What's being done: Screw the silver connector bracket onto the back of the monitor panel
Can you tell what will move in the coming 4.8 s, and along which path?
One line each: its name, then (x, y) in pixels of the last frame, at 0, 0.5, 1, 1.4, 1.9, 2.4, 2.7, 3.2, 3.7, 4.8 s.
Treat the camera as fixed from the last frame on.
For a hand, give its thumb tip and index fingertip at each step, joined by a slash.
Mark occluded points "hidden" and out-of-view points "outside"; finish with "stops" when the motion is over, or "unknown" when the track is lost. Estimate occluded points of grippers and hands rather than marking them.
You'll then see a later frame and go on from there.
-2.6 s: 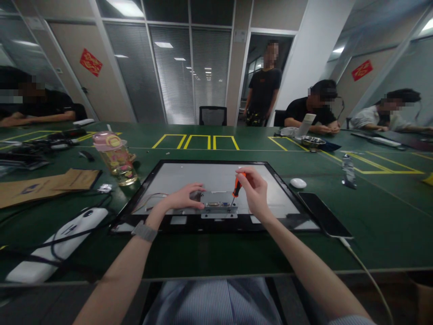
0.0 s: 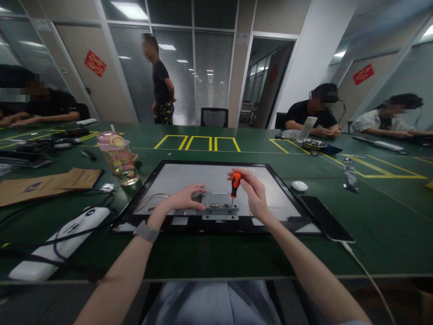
orange and black screwdriver: (234, 189) (234, 189) (226, 191) (225, 191) (219, 189) (218, 187) (219, 186) (218, 187) (222, 189) (222, 189)
right hand: (241, 181)/(233, 171) (234, 186)/(237, 173) (230, 187)/(236, 178) (228, 189)/(234, 180) (224, 188)/(216, 176) (220, 179)/(216, 171) (221, 182)/(216, 170) (223, 181)/(217, 169) (226, 183)/(221, 177) (230, 180)/(224, 173)

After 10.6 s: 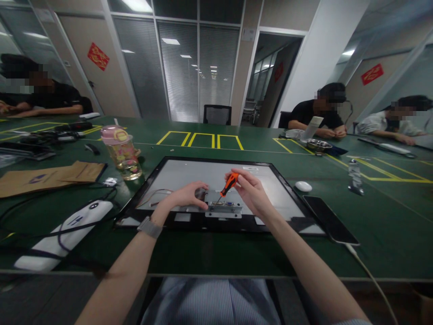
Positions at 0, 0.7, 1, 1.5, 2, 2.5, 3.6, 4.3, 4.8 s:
right hand: (239, 177)/(232, 171) (238, 179)/(231, 171) (233, 183)/(232, 176) (235, 181)/(231, 173) (234, 181)/(232, 175) (234, 182)/(228, 169) (232, 185)/(226, 169) (235, 181)/(229, 172) (236, 179)/(230, 170)

